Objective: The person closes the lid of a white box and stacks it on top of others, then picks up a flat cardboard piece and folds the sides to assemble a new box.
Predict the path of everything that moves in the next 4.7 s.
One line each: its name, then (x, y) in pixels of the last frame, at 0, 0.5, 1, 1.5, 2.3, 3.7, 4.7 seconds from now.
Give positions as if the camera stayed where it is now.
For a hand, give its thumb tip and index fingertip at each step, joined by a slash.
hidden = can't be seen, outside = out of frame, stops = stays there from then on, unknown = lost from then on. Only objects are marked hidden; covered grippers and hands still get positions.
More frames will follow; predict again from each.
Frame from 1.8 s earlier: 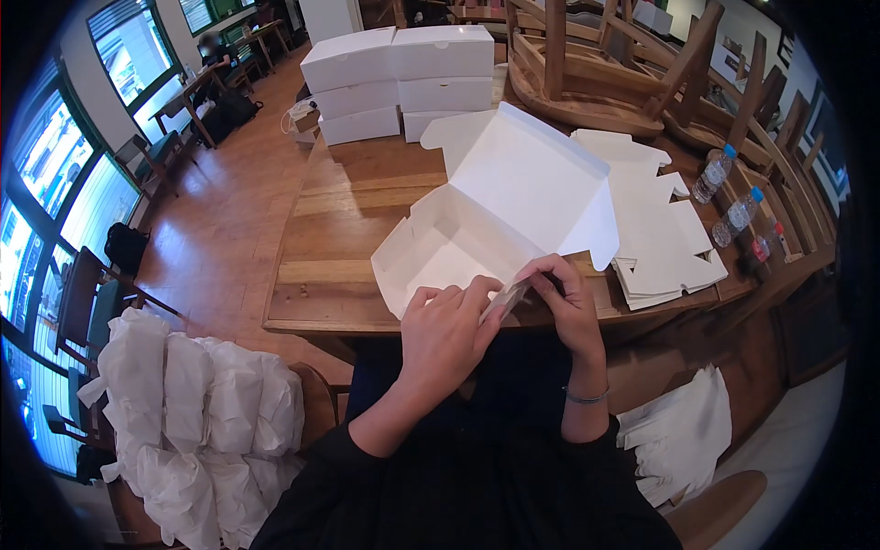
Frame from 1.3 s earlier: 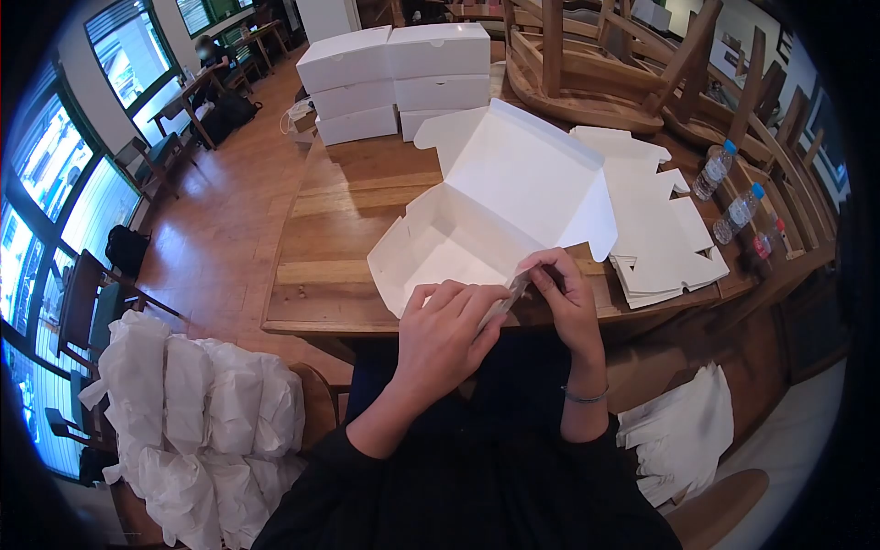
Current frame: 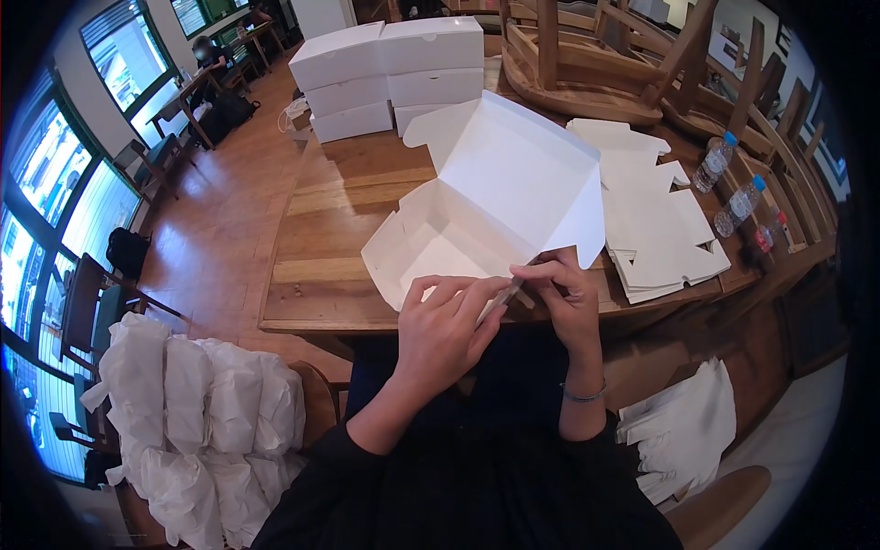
white cardboard box with hinged lid: (474, 217) (474, 218) (474, 219) (478, 220) (483, 220) (482, 222) (460, 199)
left hand: (498, 306)/(502, 283) (500, 302)/(503, 282) (501, 303)/(493, 293) (495, 309)/(498, 295) (494, 323)/(502, 313) (508, 291)/(499, 293) (391, 162)/(410, 162)
right hand: (529, 277)/(515, 264) (527, 276)/(515, 267) (528, 275)/(524, 270) (529, 271)/(529, 267) (531, 278)/(524, 275) (530, 274)/(514, 258) (498, 206)/(533, 169)

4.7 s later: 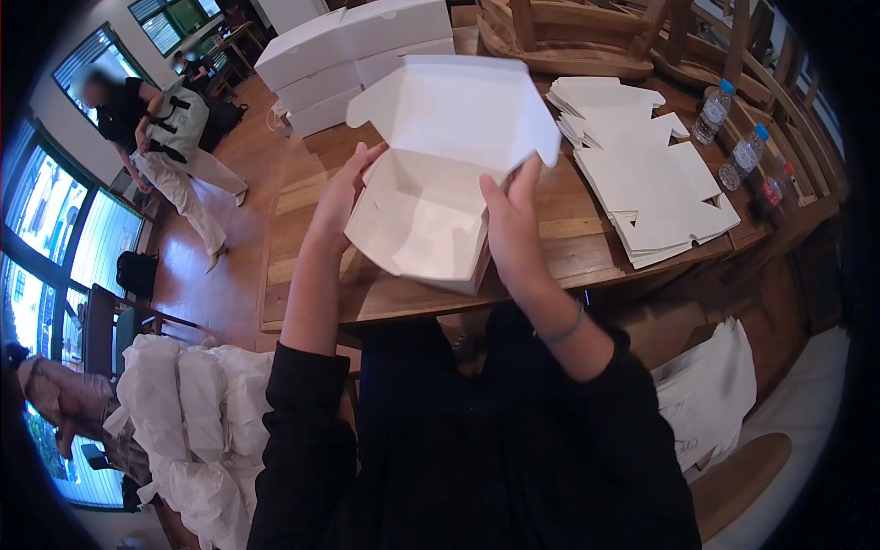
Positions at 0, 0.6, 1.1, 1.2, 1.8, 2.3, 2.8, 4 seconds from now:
white cardboard box with hinged lid: (440, 176) (411, 146) (411, 147) (411, 147) (408, 143) (397, 152) (404, 154) (404, 157)
left hand: (365, 148)/(387, 145) (358, 148)/(346, 119) (349, 147)/(355, 123) (351, 149)/(355, 125) (352, 153)/(340, 122) (329, 144)/(328, 144) (339, 147)/(353, 144) (347, 150)/(347, 149)
right hand: (479, 179)/(514, 135) (456, 107)/(455, 89) (458, 109)/(455, 92) (457, 110)/(454, 91) (466, 102)/(460, 83) (479, 97)/(472, 84) (463, 120)/(456, 94) (462, 130)/(457, 108)

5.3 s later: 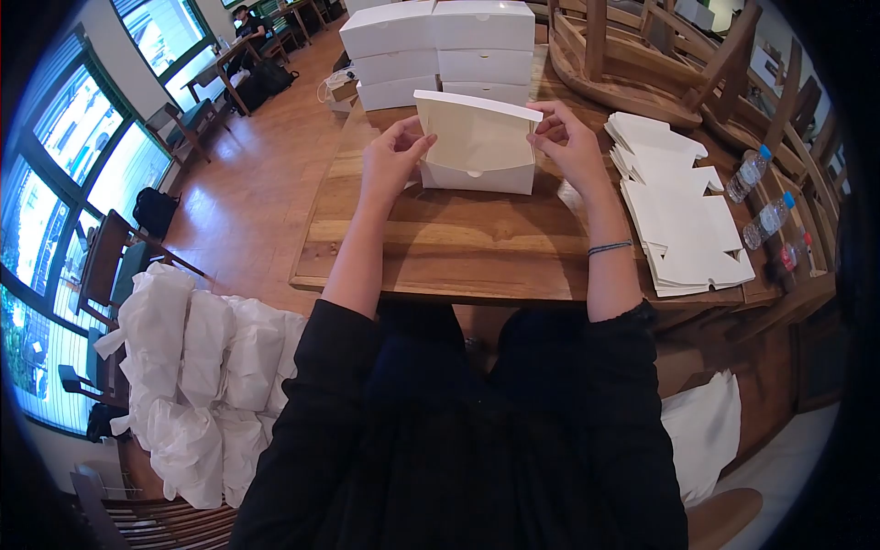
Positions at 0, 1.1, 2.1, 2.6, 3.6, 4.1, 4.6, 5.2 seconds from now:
left hand: (432, 135)/(425, 124) (404, 111)/(416, 97) (424, 120)/(424, 116) (434, 132)/(427, 133) (453, 149)/(442, 119) (439, 144)/(429, 116) stops
right hand: (528, 138)/(529, 109) (513, 139)/(526, 126) (509, 147)/(509, 113) (504, 147)/(509, 119) (517, 150)/(518, 115) (521, 141)/(524, 113) (515, 156)/(536, 105) (510, 155)/(550, 95)

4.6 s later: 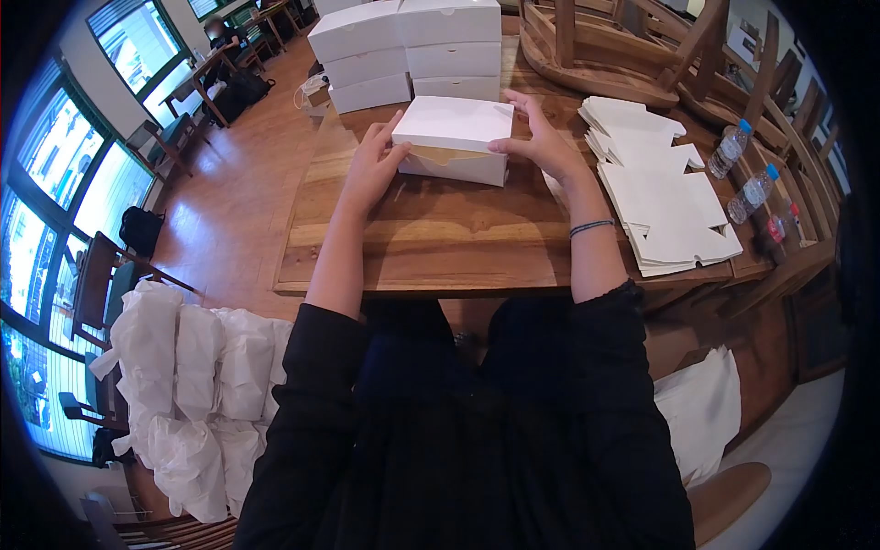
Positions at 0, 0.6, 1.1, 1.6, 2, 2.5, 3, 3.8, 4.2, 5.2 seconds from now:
white cardboard box with hinged lid: (454, 137) (452, 138) (452, 139) (459, 134) (484, 132) (485, 133) (486, 133) (484, 135) stops
left hand: (408, 143)/(402, 113) (409, 143)/(399, 113) (409, 141)/(398, 111) (418, 141)/(406, 111) (432, 146)/(423, 109) (435, 144)/(428, 109) (435, 141)/(424, 101) (438, 141)/(445, 119) (455, 159)/(453, 123) (456, 162)/(455, 129)
right hand: (487, 146)/(506, 94) (482, 146)/(519, 84) (482, 152)/(484, 115) (468, 147)/(455, 126) (442, 145)/(432, 129) (448, 142)/(430, 132) (452, 139)/(434, 132) (464, 139)/(451, 134) (488, 125)/(502, 100) (482, 173)/(510, 109)

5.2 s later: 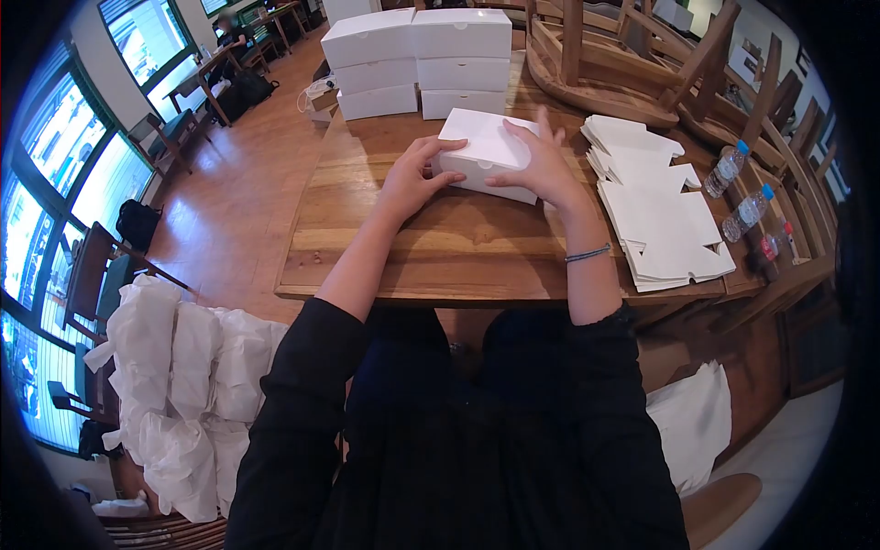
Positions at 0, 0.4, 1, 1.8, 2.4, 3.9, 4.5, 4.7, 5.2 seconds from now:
white cardboard box with hinged lid: (487, 154) (489, 153) (460, 118) (367, 132) (368, 128) stops
left hand: (462, 174)/(463, 142) (462, 181)/(456, 145) (421, 140)/(415, 115) (337, 135)/(329, 133) (350, 135)/(332, 128) (351, 133)/(328, 123) (359, 133)/(336, 121) (360, 129)/(334, 112) (430, 149)/(439, 113)
right hand: (487, 186)/(516, 125) (502, 193)/(512, 128) (488, 146)/(502, 99) (397, 147)/(400, 116) (410, 153)/(397, 113) (390, 161)/(398, 107) (392, 165)/(393, 109) (398, 147)/(424, 88) (562, 130)/(586, 99)

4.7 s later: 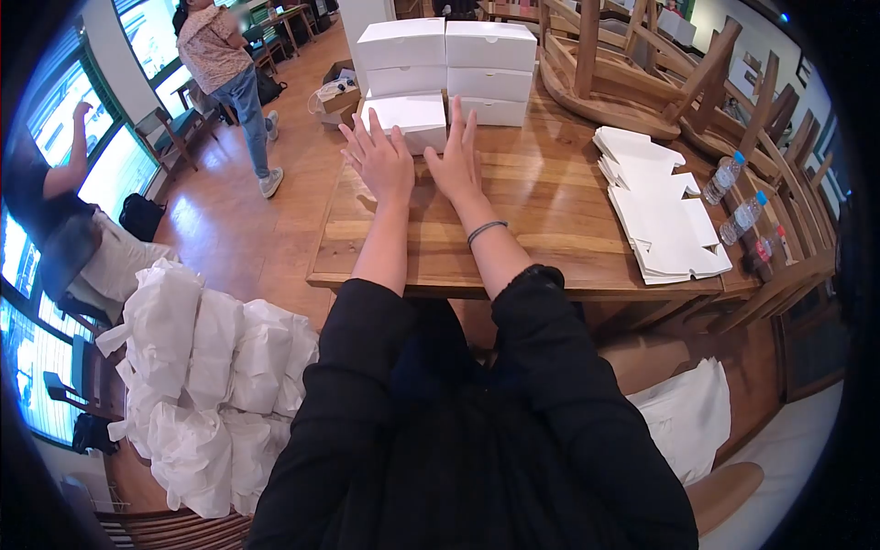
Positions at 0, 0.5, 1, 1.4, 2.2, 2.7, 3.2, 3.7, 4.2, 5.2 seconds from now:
flat white die-cut cardboard sheet: (657, 205) (657, 205) (666, 210) (666, 207) (666, 206) (668, 204) (683, 160) (700, 131) (542, 201) (528, 213)
left hand: (397, 128)/(371, 111) (464, 150)/(475, 118) (470, 160)/(486, 149) (467, 159)/(480, 145) (465, 157)/(475, 143) (462, 157)/(472, 143) (460, 156)/(470, 144) (457, 154)/(467, 144) (447, 146)/(453, 142) (453, 152)/(456, 152)
right hand: (432, 147)/(459, 94) (579, 139)/(600, 112) (610, 188)/(635, 190) (604, 169)/(631, 179) (623, 164)/(626, 171) (636, 165)/(635, 166) (678, 120)/(676, 126) (689, 51)/(697, 59) (487, 144)/(488, 149) (484, 324)/(496, 257)

